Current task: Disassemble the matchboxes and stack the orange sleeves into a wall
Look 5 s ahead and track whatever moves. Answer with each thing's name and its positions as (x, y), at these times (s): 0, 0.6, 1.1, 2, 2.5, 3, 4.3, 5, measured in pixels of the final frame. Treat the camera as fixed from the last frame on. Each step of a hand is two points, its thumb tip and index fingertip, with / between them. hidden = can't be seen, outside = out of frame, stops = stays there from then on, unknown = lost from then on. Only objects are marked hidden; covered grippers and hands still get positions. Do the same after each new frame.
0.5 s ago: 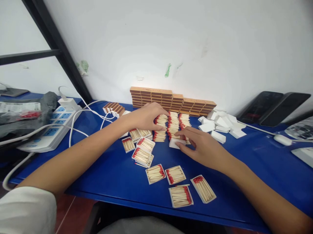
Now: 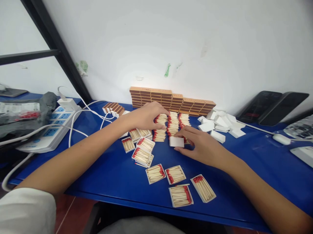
white matchbox inner tray: (177, 142) (177, 143) (179, 140) (181, 143) (185, 140) hidden hidden hidden
red-tipped matchstick: hidden hidden hidden hidden (187, 158) (187, 158) hidden (179, 153)
left hand: (166, 128)/(169, 118) (167, 129)/(167, 121) (166, 128)/(169, 119) (168, 129)/(168, 124) (167, 128)/(167, 123) (166, 127)/(167, 123) (167, 126)/(168, 122) (168, 129)/(166, 126)
right hand: (178, 147)/(176, 139) (177, 147)/(176, 140) (179, 144)/(178, 138) (182, 148)/(173, 140) (185, 144)/(178, 136) unknown

